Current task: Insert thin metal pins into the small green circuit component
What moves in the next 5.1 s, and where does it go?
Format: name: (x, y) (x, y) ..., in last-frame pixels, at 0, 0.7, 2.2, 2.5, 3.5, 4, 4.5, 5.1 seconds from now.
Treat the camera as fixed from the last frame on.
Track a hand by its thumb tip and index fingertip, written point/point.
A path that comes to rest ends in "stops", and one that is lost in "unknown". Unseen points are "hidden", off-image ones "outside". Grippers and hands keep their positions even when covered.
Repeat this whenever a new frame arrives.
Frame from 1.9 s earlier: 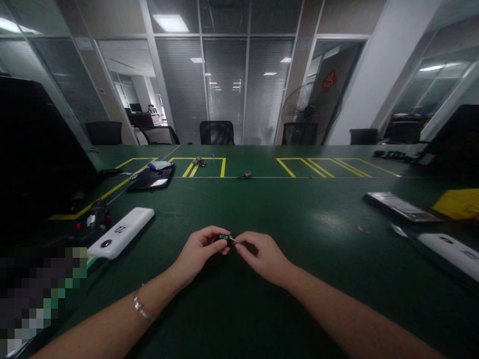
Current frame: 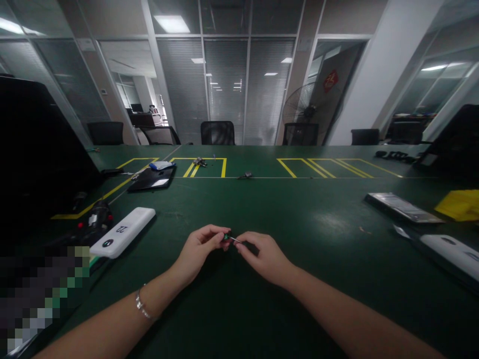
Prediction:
left hand: (225, 234)/(229, 231) (230, 242)/(228, 236) (227, 241)/(226, 235) stops

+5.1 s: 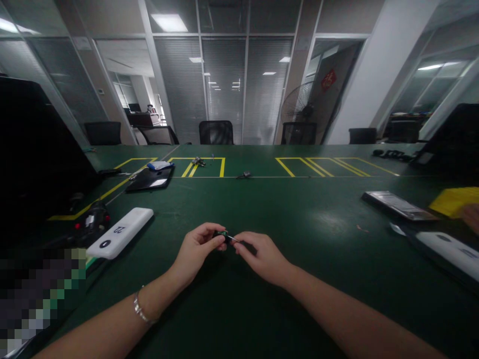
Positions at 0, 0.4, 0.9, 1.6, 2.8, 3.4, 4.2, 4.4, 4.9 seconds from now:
left hand: (225, 239)/(225, 229) (224, 237)/(224, 231) (227, 242)/(227, 235) (227, 240)/(221, 227) (224, 236)/(224, 233) (225, 240)/(225, 239) stops

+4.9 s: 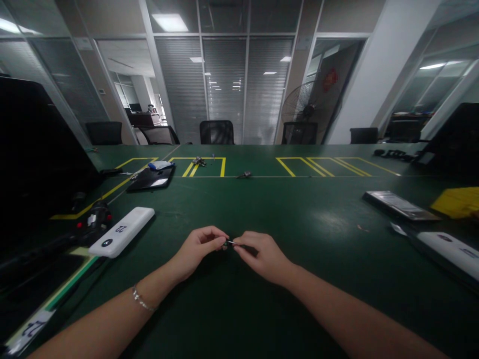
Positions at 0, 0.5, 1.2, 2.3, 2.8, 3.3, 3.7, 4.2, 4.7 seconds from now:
left hand: (225, 239)/(228, 239) (225, 237)/(226, 235) (227, 241)/(228, 237) (232, 249)/(237, 239) (225, 237)/(230, 226) (225, 235)/(228, 225) (225, 235)/(225, 223) (223, 235)/(223, 232) (222, 233)/(224, 227)

